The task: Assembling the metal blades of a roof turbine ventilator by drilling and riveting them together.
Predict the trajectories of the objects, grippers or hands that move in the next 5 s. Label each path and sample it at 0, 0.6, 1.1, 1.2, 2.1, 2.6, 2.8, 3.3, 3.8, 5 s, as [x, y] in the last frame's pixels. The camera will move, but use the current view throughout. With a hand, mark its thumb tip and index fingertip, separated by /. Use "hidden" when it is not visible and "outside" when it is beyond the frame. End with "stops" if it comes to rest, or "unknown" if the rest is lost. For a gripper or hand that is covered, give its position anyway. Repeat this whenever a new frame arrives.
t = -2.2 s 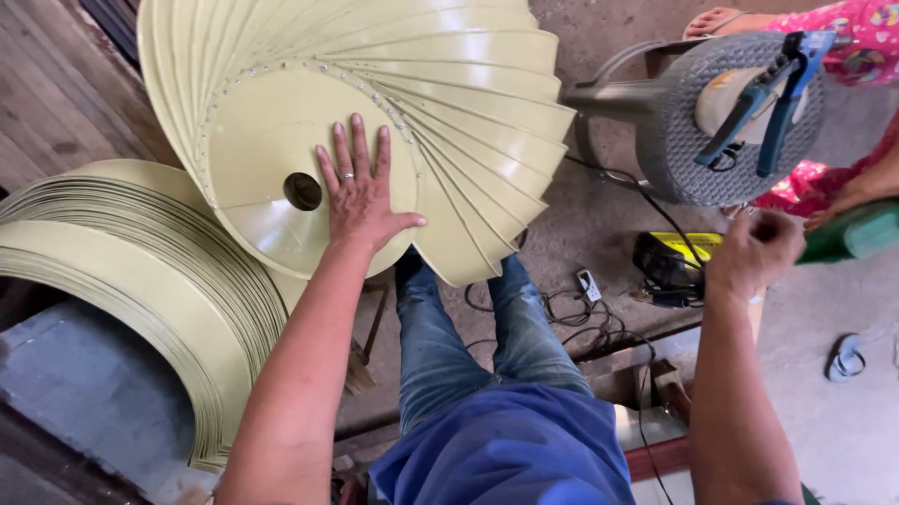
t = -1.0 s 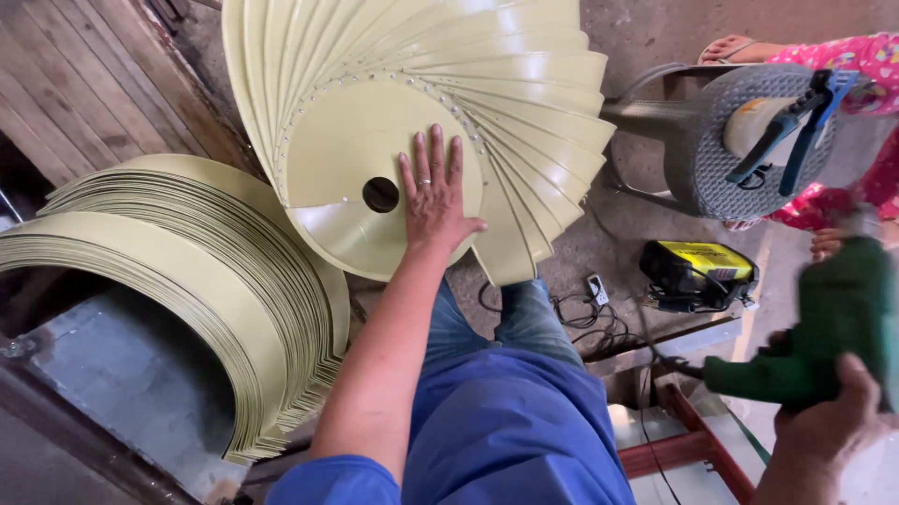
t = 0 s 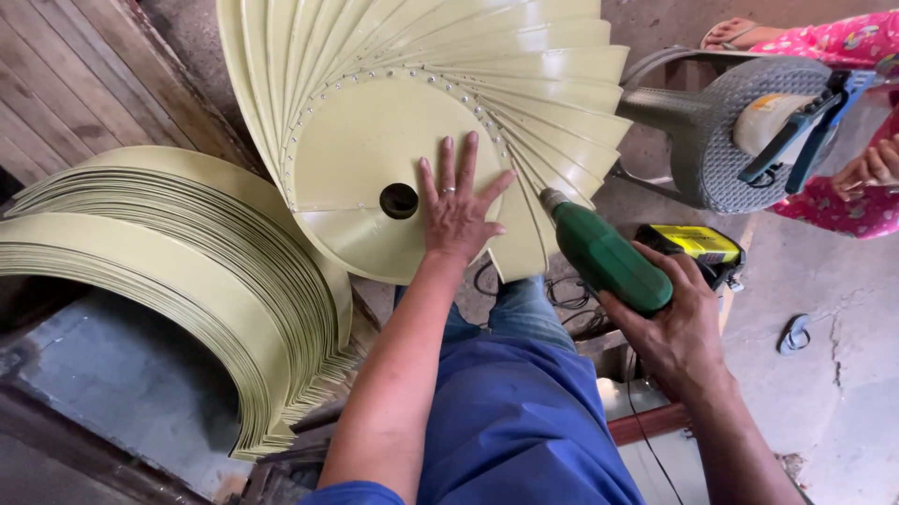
green electric drill: [607, 257] [661, 285] [669, 316] [666, 324] [667, 340] [669, 339] [668, 335] [616, 292] [569, 241] [564, 256]
pale yellow turbine ventilator assembly: [414, 129] [429, 137] [425, 150] [427, 150] [430, 154] [430, 152] [430, 151] [418, 143] [400, 131] [414, 124]
left hand: [501, 232]/[510, 166] [500, 233]/[503, 159] [493, 231]/[491, 157] [492, 231]/[493, 155] [490, 234]/[492, 157] [491, 233]/[495, 159] [492, 233]/[495, 155] [493, 231]/[467, 137] [489, 229]/[468, 138] [500, 236]/[477, 149]
right hand: [605, 299]/[631, 245] [654, 322]/[685, 279] [666, 351]/[694, 306] [666, 358]/[693, 312] [663, 374]/[689, 327] [666, 374]/[692, 325] [666, 370]/[691, 323] [617, 333]/[643, 273] [573, 287]/[593, 227] [563, 305]/[589, 240]

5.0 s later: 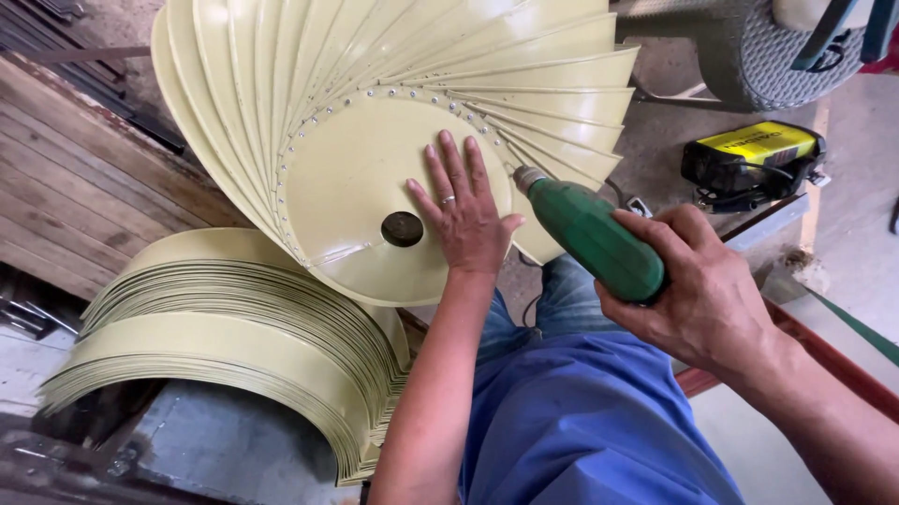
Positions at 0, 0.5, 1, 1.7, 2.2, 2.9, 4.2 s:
green electric drill: [593, 236] [661, 257] outside [868, 99] [789, 118] stops
pale yellow turbine ventilator assembly: [393, 133] [397, 141] [418, 148] [443, 159] [424, 154] [381, 172] [406, 165]
left hand: [523, 220]/[467, 138] [516, 227]/[457, 145] [508, 242]/[445, 159] [514, 234]/[453, 140] [542, 197]/[490, 130] [504, 264]/[497, 253] [507, 258]/[477, 244]
right hand: [607, 293]/[618, 210] [649, 300]/[670, 226] outside [871, 69]/[832, 50] unknown

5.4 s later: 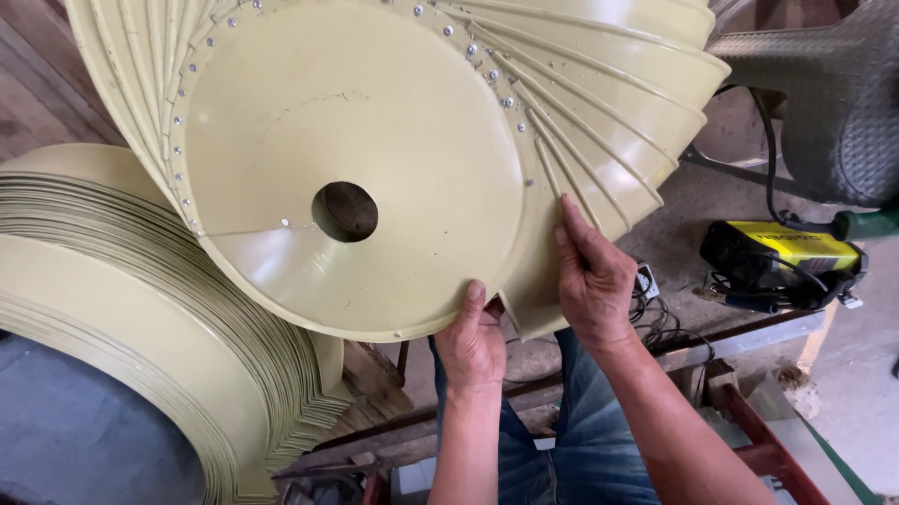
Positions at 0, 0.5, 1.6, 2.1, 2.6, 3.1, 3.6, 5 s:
right hand: [560, 230]/[567, 198] [575, 246]/[580, 216] [562, 230]/[568, 201] [563, 225]/[568, 199] [545, 248]/[571, 200] [532, 239]/[562, 188] [530, 236]/[557, 186] [528, 230]/[555, 179]

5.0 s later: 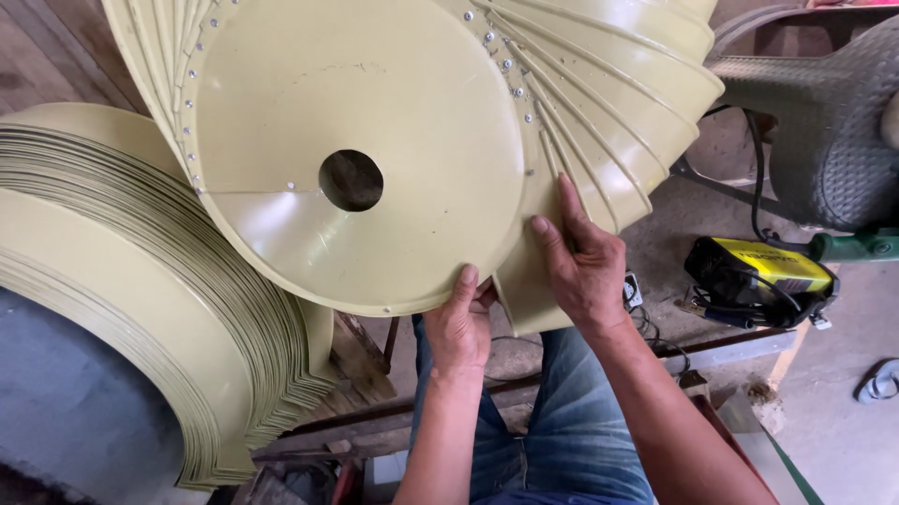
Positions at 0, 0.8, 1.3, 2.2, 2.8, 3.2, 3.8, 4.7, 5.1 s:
green electric drill: [858, 245] [858, 245] [858, 245] [858, 245] [858, 245] [858, 245] outside outside [755, 298]
pale yellow turbine ventilator assembly: [393, 119] [413, 99] [438, 73] [443, 68] [447, 73] [431, 59] [449, 93] [445, 75] [385, 88]
left hand: [467, 270]/[451, 241] [529, 277]/[482, 211] [531, 221]/[507, 32] [531, 216]/[499, 24] [527, 212]/[498, 26] [521, 220]/[477, 33] [498, 224]/[460, 37] [520, 228]/[487, 48] [502, 225]/[471, 58]
right hand: [536, 222]/[565, 176] [538, 221]/[569, 170] [549, 206]/[574, 160] [541, 201]/[570, 152] [647, 274]/[656, 254] [815, 271]/[815, 267] [874, 225]/[851, 225] outside [787, 381]/[832, 270]

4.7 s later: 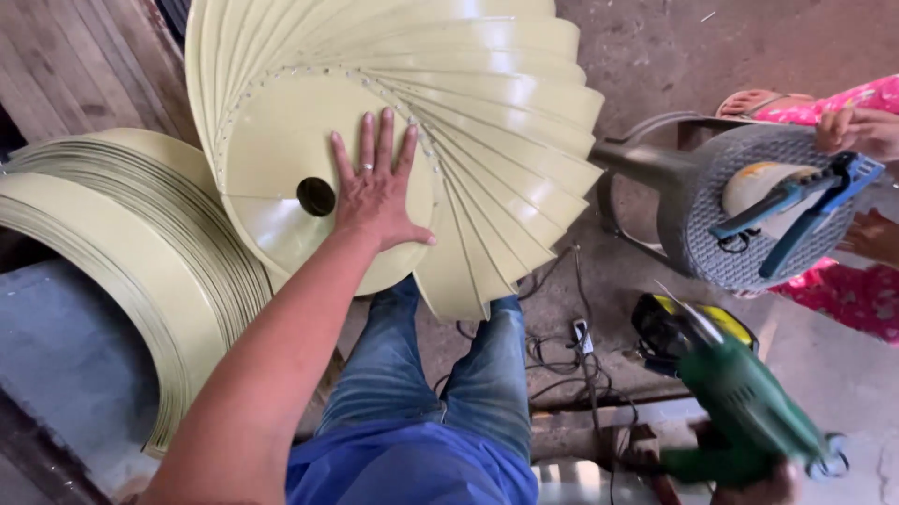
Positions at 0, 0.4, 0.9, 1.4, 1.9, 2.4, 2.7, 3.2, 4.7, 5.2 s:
green electric drill: [744, 404] [475, 278] [353, 233] [340, 226] [308, 214] [254, 187] [266, 189] [283, 177] [338, 201] [349, 198]
pale yellow turbine ventilator assembly: [377, 140] [338, 146] [325, 151] [324, 151] [329, 154] [334, 150] [338, 149] [341, 146] [341, 148] [354, 151]
left hand: [428, 249]/[406, 126] [416, 247]/[396, 132] [403, 243]/[390, 134] [403, 245]/[390, 137] [406, 244]/[393, 136] [409, 234]/[396, 135] [412, 234]/[398, 137] [410, 231]/[400, 136] [408, 234]/[401, 141] [410, 231]/[408, 142]
right hand: outside/[741, 456] [553, 341]/[587, 274] [469, 300]/[502, 236] [460, 298]/[493, 233] [433, 287]/[470, 219] [390, 271]/[422, 206] [395, 285]/[419, 210] [407, 279]/[421, 202] [416, 294]/[434, 211] [425, 276]/[445, 205]

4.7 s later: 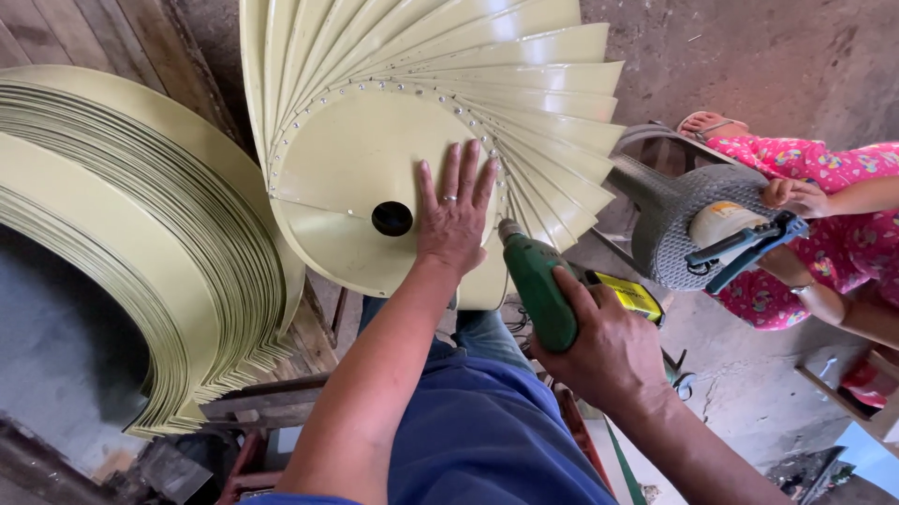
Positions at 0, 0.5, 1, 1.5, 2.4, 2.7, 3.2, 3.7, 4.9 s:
green electric drill: [538, 286] [542, 277] [596, 328] [781, 390] [736, 282] [714, 302] stops
blue hand rivet gun: [750, 248] [750, 248] [750, 248] [750, 248] [750, 248] [750, 296] [746, 332] [556, 345] [526, 331]
pale yellow turbine ventilator assembly: [419, 149] [430, 153] [421, 147] [460, 158] [496, 164] [494, 170] [478, 187] [452, 188] [425, 172]
left hand: [475, 244]/[492, 157] [476, 241]/[496, 157] [485, 255]/[504, 156] [501, 263]/[485, 162] [486, 272]/[483, 162] [497, 274]/[489, 166] [499, 275]/[505, 172] [495, 280]/[501, 178] [485, 274]/[499, 174]
right hand: [535, 338]/[557, 260] [541, 319]/[564, 253] [579, 376]/[617, 310] [794, 406]/[770, 373] [743, 285]/[714, 281] [780, 281]/[765, 280] [716, 287]/[757, 277] [554, 330]/[533, 296] [530, 295]/[515, 288]

